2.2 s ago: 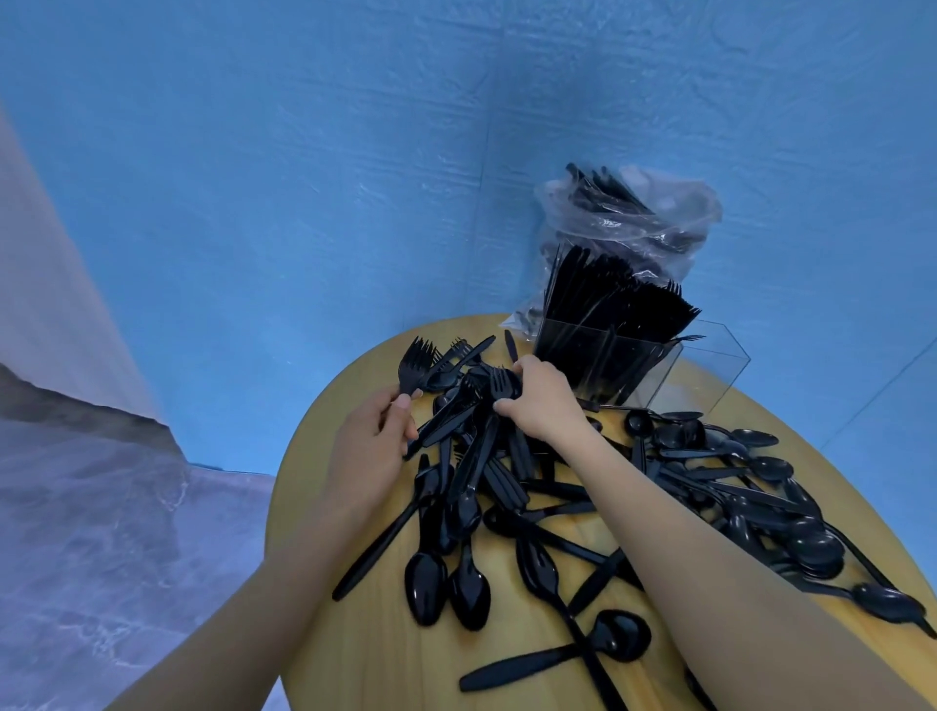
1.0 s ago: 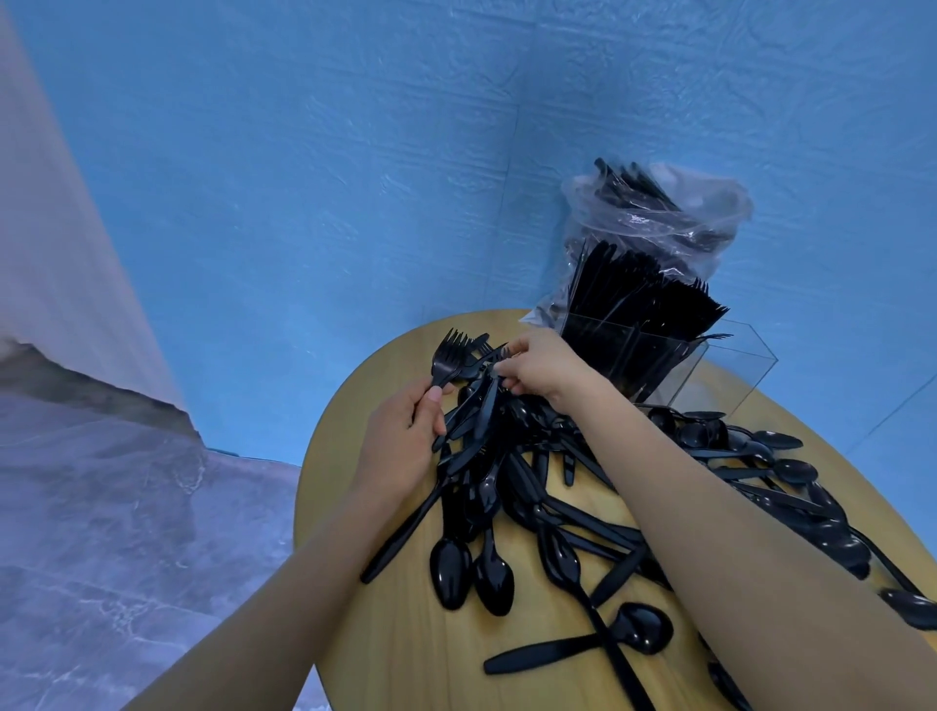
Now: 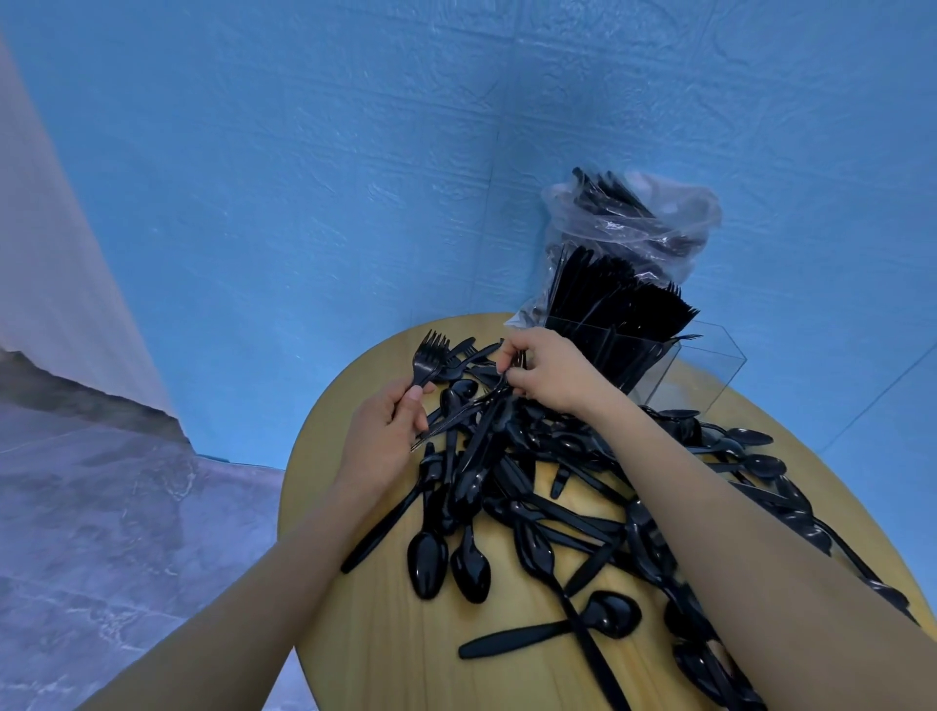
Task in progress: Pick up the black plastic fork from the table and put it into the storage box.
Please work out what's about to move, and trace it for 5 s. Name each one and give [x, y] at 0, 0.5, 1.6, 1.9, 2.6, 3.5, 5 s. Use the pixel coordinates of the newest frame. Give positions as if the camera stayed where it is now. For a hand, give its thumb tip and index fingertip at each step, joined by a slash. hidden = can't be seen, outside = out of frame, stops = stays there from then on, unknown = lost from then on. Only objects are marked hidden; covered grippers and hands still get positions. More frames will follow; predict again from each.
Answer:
bunch of black plastic forks: [419, 381] [493, 380] [573, 405] [576, 415] [554, 408] [509, 392] [413, 354]
black plastic fork: [490, 410] [521, 409] [576, 453] [580, 463] [564, 455] hidden hidden
left hand: [411, 381]/[435, 385] [487, 382]/[511, 395] [577, 412]/[573, 453] [560, 416]/[570, 460] [543, 413]/[552, 436] [510, 395]/[513, 428] [410, 356]/[427, 369]
right hand: [514, 370]/[503, 373] [558, 358]/[549, 358] [589, 402]/[602, 399] [591, 411]/[606, 413] [578, 403]/[592, 408] [525, 355]/[519, 317] [494, 381]/[502, 380]

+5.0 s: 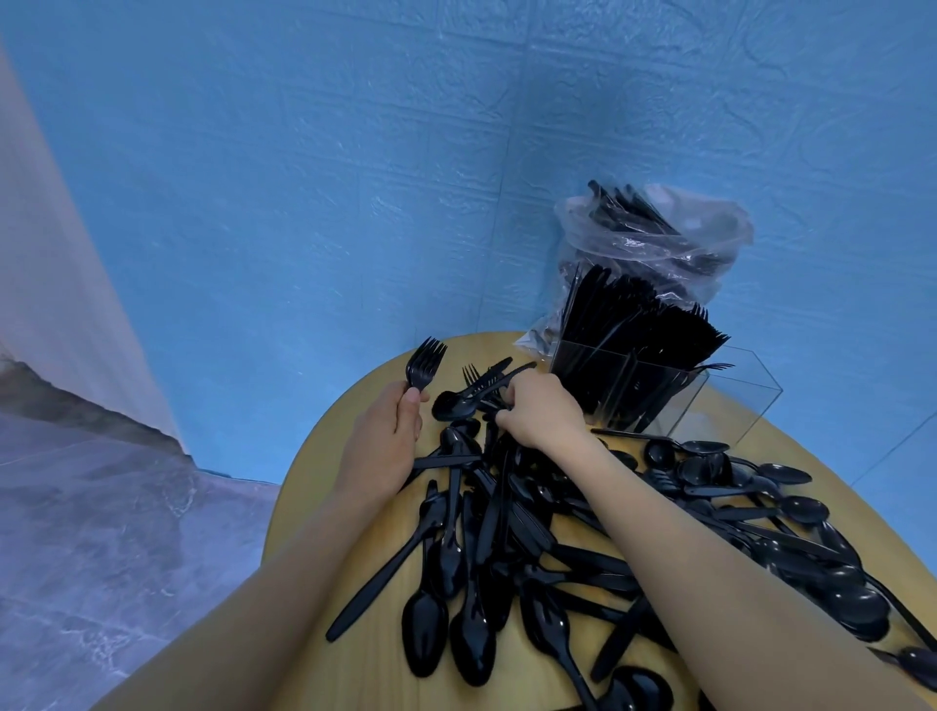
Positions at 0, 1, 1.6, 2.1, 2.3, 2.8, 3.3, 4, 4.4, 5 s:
bunch of black plastic forks: [414, 383] [453, 371] [524, 354] [477, 352] [449, 359] [427, 365] [502, 379] [540, 405] [543, 410] [553, 427]
black plastic fork: [498, 406] [585, 398] [567, 362] [489, 385] hidden hidden hidden hidden hidden hidden
black plastic fork: hidden hidden hidden hidden hidden [505, 382] [539, 404] hidden hidden hidden
left hand: [411, 385]/[430, 398] [449, 371]/[471, 387] [519, 351]/[540, 369] [476, 351]/[508, 374] [437, 350]/[467, 384] [419, 357]/[446, 384] [497, 377]/[525, 413] [537, 403]/[562, 442] [540, 410]/[561, 449] [550, 426]/[570, 464]
right hand: [502, 410]/[511, 408] [568, 380]/[576, 407] [560, 362]/[558, 323] [499, 356]/[482, 330] [513, 363]/[493, 353] [508, 390]/[509, 384] [521, 410]/[519, 376] [620, 424]/[592, 409] [664, 478]/[633, 452] [616, 485]/[613, 494]

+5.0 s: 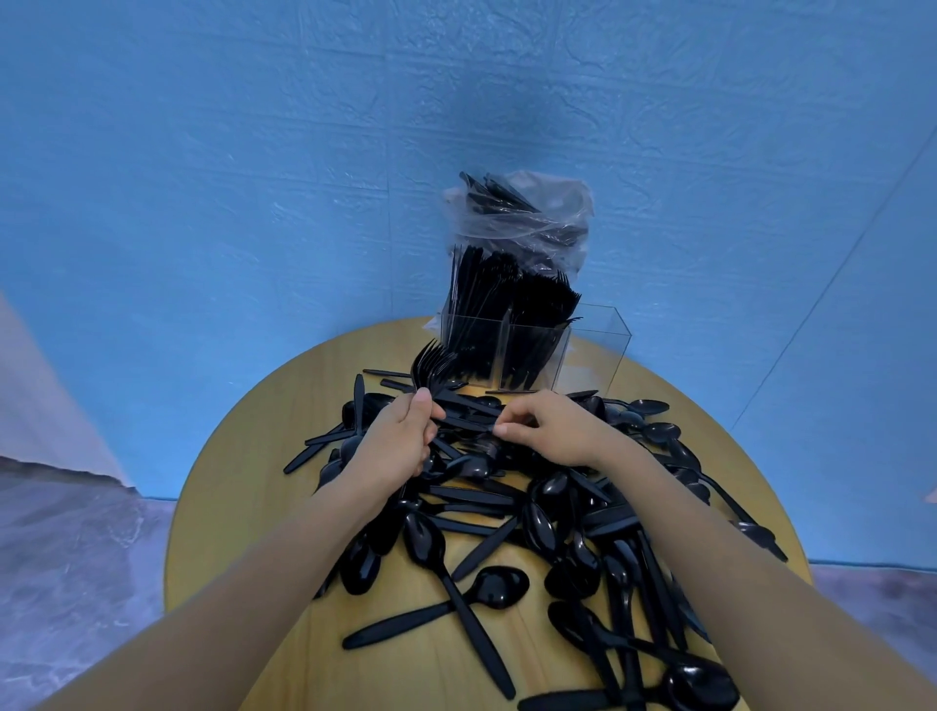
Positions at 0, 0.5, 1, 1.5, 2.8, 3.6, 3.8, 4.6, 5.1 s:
bunch of black plastic forks: [426, 384] [420, 372] [460, 353] [464, 351] [502, 365] [581, 357] [584, 335] [548, 307] [535, 316]
black plastic fork: [509, 440] [523, 400] [487, 402] [485, 361] hidden hidden hidden hidden hidden
left hand: [422, 384]/[445, 414] [420, 372]/[443, 400] [462, 356]/[476, 386] [464, 344]/[480, 371] [517, 370]/[544, 405] [585, 369]/[577, 366] [588, 343]/[587, 346] [502, 350]/[522, 311] [500, 355]/[521, 309]
right hand: [493, 429]/[494, 438] [506, 371]/[502, 381] [483, 333]/[478, 355] [504, 337]/[487, 325] [516, 344]/[541, 293] [580, 305]/[584, 324] [575, 291]/[596, 309] [561, 252]/[575, 262] [532, 295]/[543, 270]

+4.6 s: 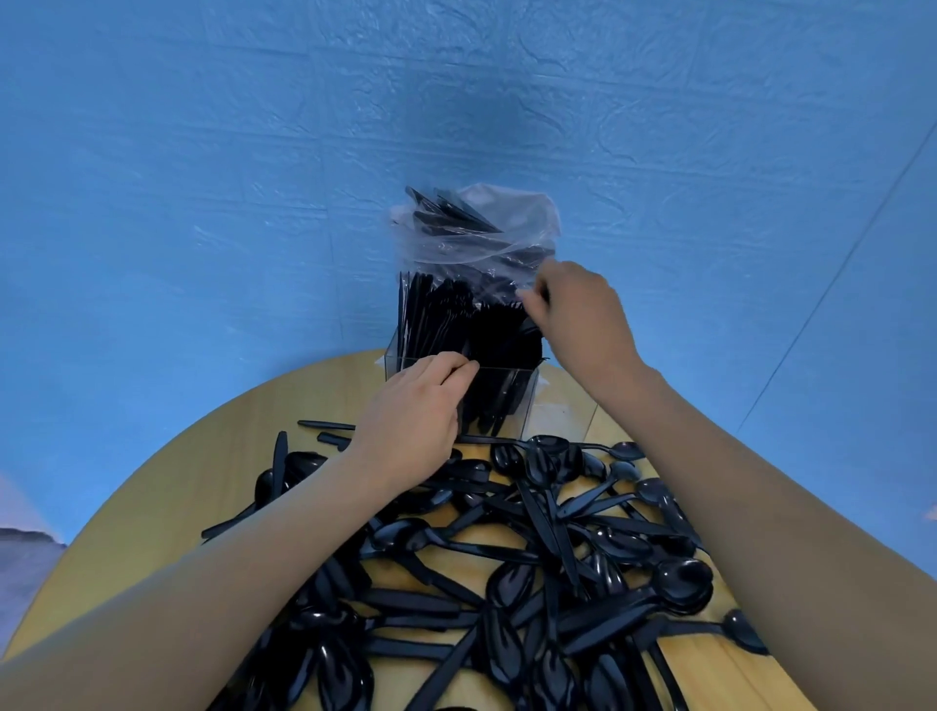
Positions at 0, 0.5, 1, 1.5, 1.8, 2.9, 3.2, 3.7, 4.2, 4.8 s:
small bunch of black plastic forks: hidden hidden hidden hidden [394, 494] [340, 454] [253, 415] [200, 451] [218, 457] [221, 461]
left hand: [457, 398]/[480, 350] [454, 404]/[478, 348] [308, 475]/[316, 441] [269, 543]/[292, 485] [278, 536]/[295, 487] [340, 467]/[355, 418] [243, 419]/[279, 420] [189, 462]/[225, 451] [206, 468]/[240, 471] [213, 469]/[225, 502]
right hand: [522, 279]/[539, 291] [490, 330]/[504, 298] [393, 468]/[397, 426] [409, 471]/[382, 450] [409, 479]/[380, 460] [385, 391]/[369, 388] [351, 427]/[345, 409] [391, 452]/[382, 448] [348, 468]/[353, 471] [361, 450]/[341, 461]

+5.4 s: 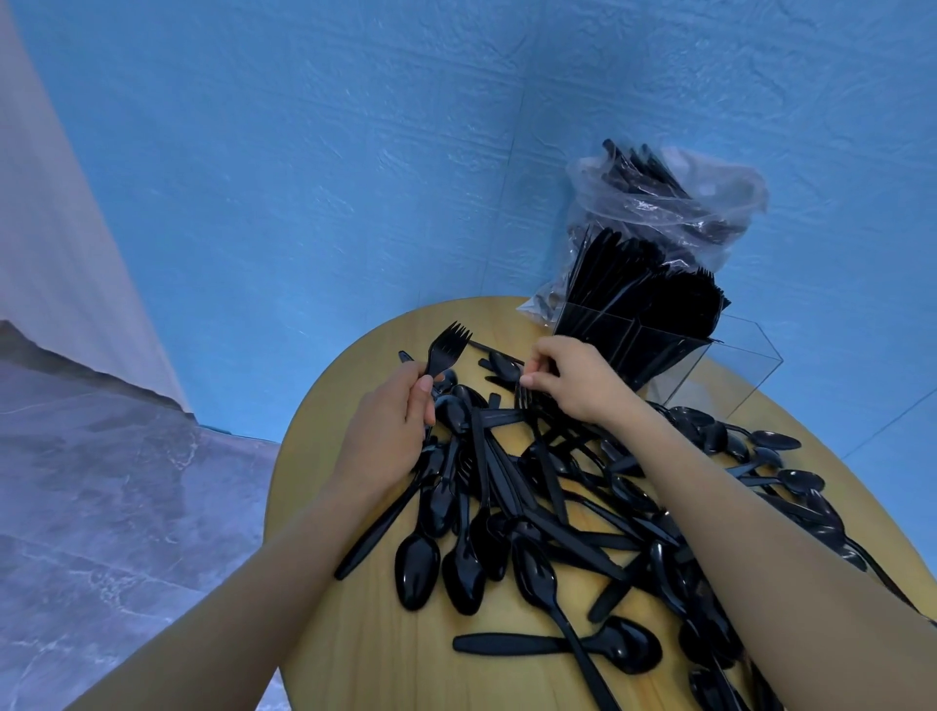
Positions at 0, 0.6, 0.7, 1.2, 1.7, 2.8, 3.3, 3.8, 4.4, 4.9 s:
small bunch of black plastic forks: [435, 369] [484, 330] [518, 328] [638, 432] [612, 510] [417, 429] [432, 427] [435, 430] stops
black plastic fork: [533, 418] [607, 347] [588, 372] [654, 432] [641, 563] hidden hidden hidden hidden hidden
left hand: [423, 373]/[437, 398] [471, 334]/[493, 343] [505, 331]/[533, 341] [637, 432]/[665, 465] [615, 524]/[638, 525] [408, 432]/[435, 454] [421, 439]/[440, 452] [424, 439]/[445, 447] stops
right hand: [519, 375]/[526, 379] [665, 270]/[671, 277] [652, 277]/[663, 287] [699, 364]/[707, 386] [666, 488]/[665, 410] [489, 491]/[482, 449] [562, 466]/[542, 430] [524, 455]/[531, 449] [492, 456]/[528, 430] [503, 426]/[494, 407]

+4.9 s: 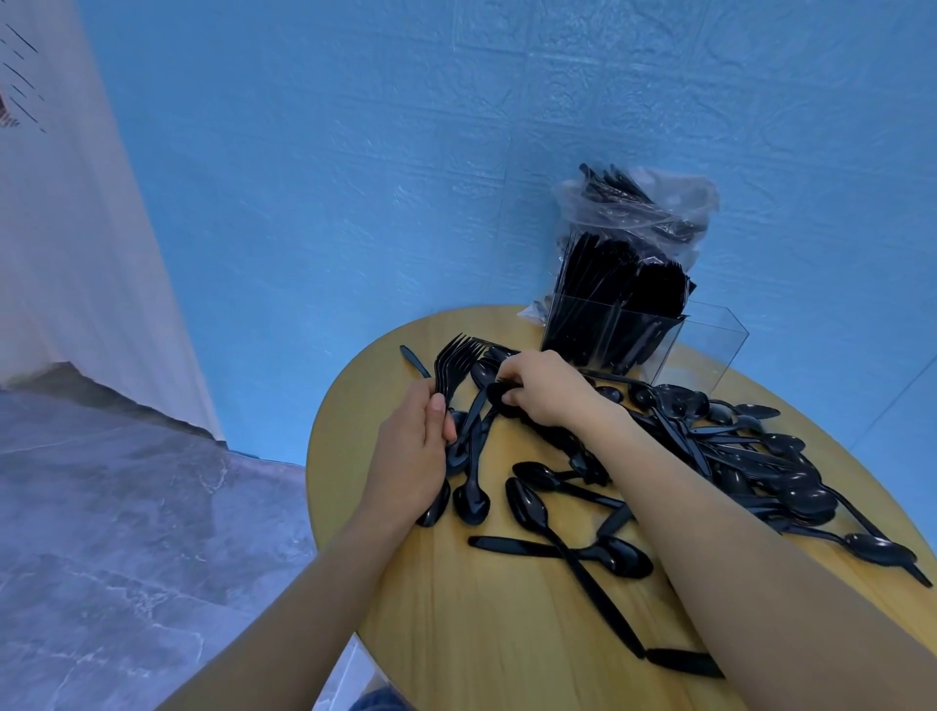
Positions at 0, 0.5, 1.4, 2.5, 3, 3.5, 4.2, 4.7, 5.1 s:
small bunch of black plastic forks: [445, 387] [445, 387] [445, 387] [619, 451] [563, 460] [565, 458] [569, 459] stops
black plastic fork: [534, 418] [548, 426] [551, 359] hidden hidden hidden hidden hidden hidden
left hand: [436, 392]/[454, 405] [436, 391]/[454, 404] [438, 391]/[458, 399] [621, 452]/[638, 496] [574, 468]/[573, 481] [567, 472]/[571, 504] [573, 471]/[574, 503] stops
right hand: [503, 394]/[495, 382] [506, 384]/[503, 388] [525, 302]/[538, 304] [627, 395]/[616, 364] [773, 533]/[765, 500] [593, 522]/[582, 476] [658, 481]/[640, 453] [716, 513]/[667, 491] [731, 478]/[689, 453]

